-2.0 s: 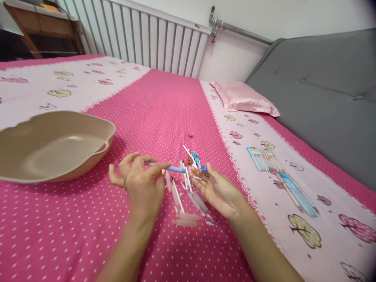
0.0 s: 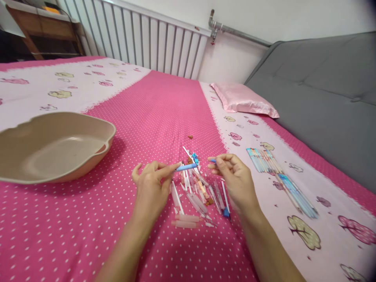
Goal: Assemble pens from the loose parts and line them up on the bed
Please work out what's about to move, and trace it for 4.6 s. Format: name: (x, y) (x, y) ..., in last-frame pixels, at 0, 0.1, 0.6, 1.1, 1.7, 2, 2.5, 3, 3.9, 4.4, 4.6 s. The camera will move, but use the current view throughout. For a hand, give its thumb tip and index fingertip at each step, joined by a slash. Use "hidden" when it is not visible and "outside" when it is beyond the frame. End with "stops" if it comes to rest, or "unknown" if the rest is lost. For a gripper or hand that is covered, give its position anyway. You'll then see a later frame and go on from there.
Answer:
blue pen cap: (213, 161) (215, 161) (216, 168) (217, 173) (229, 170) (223, 173) (219, 176) (218, 168) (223, 175) (221, 177) (221, 177)
left hand: (171, 173)/(180, 166) (170, 173)/(179, 165) (170, 173)/(177, 166) (170, 173)/(179, 165) (172, 173)/(181, 165) (175, 174)/(183, 167) (178, 175)/(185, 167) (176, 174)/(184, 165) (173, 174)/(182, 167) (174, 176)/(185, 169) (175, 176)/(187, 170)
right hand: (216, 159)/(215, 161) (217, 160)/(215, 159) (207, 173)/(208, 170) (208, 170)/(206, 171) (212, 160)/(208, 157) (205, 165)/(203, 162) (200, 169)/(197, 160) (210, 168)/(207, 165) (206, 168)/(203, 170) (202, 171)/(199, 171) (200, 171)/(200, 175)

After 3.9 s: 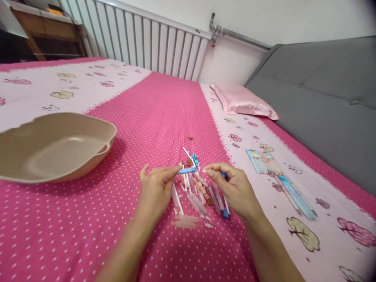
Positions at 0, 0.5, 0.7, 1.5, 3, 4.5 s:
blue pen cap: (223, 175) (221, 178) (221, 178) (206, 170) stops
right hand: (206, 169)/(203, 171) (202, 171)/(199, 172) (200, 172)/(200, 176) (205, 172)/(205, 168) (208, 164)/(209, 164) (210, 165)/(204, 166)

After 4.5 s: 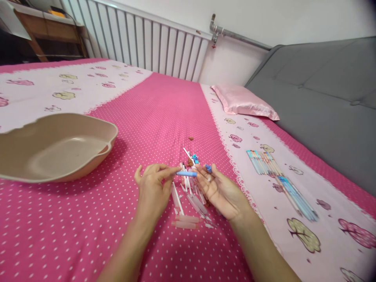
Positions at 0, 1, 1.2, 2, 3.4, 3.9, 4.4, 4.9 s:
blue pen cap: (208, 168) (222, 177) (222, 183) (219, 179) (222, 182) (222, 177) (207, 175) (204, 174)
right hand: (210, 165)/(205, 166) (215, 183)/(212, 183) (216, 190)/(211, 186) (213, 185)/(210, 179) (202, 179)/(201, 181) (199, 179)/(202, 171) (207, 177)/(203, 174) (203, 177)/(200, 172)

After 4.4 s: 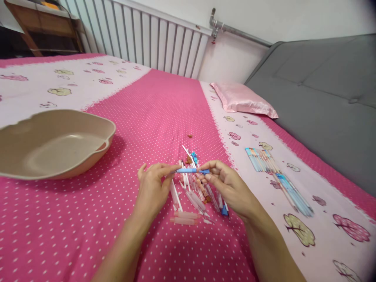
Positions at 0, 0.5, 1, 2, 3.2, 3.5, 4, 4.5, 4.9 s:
light blue pen barrel: (184, 171) (186, 171) (190, 173) (187, 161) (247, 157) (284, 191) (289, 188) (292, 188) (291, 201)
blue pen cap: (205, 172) (202, 171) (204, 171) (189, 141) (247, 137) (281, 172) (284, 174) (286, 175) hidden
left hand: (173, 171)/(182, 168) (173, 173)/(182, 169) (180, 176)/(189, 170) (189, 173)/(188, 162) (168, 158)/(164, 151) (149, 197)/(144, 184) unknown
right hand: (205, 174)/(201, 171) (201, 173)/(198, 169) (204, 165)/(206, 175) (183, 188)/(180, 186) (254, 175)/(245, 170) (295, 208)/(285, 205) (299, 202)/(296, 199) (297, 204)/(300, 201) outside/(326, 281)

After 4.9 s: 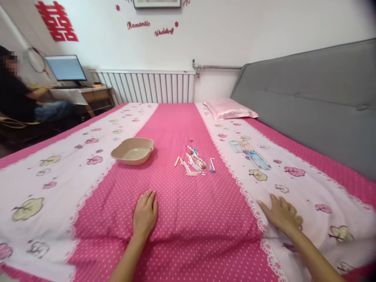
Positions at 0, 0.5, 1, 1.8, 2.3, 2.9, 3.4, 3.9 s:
left hand: (156, 200)/(156, 192) (146, 275)/(143, 249) outside/(130, 262) outside outside unknown
right hand: (260, 198)/(271, 195) (257, 207)/(269, 200) (256, 207)/(269, 199) (257, 209)/(271, 200) (258, 209)/(272, 202) (257, 208)/(271, 201) (231, 183)/(241, 172) (205, 158)/(207, 156)

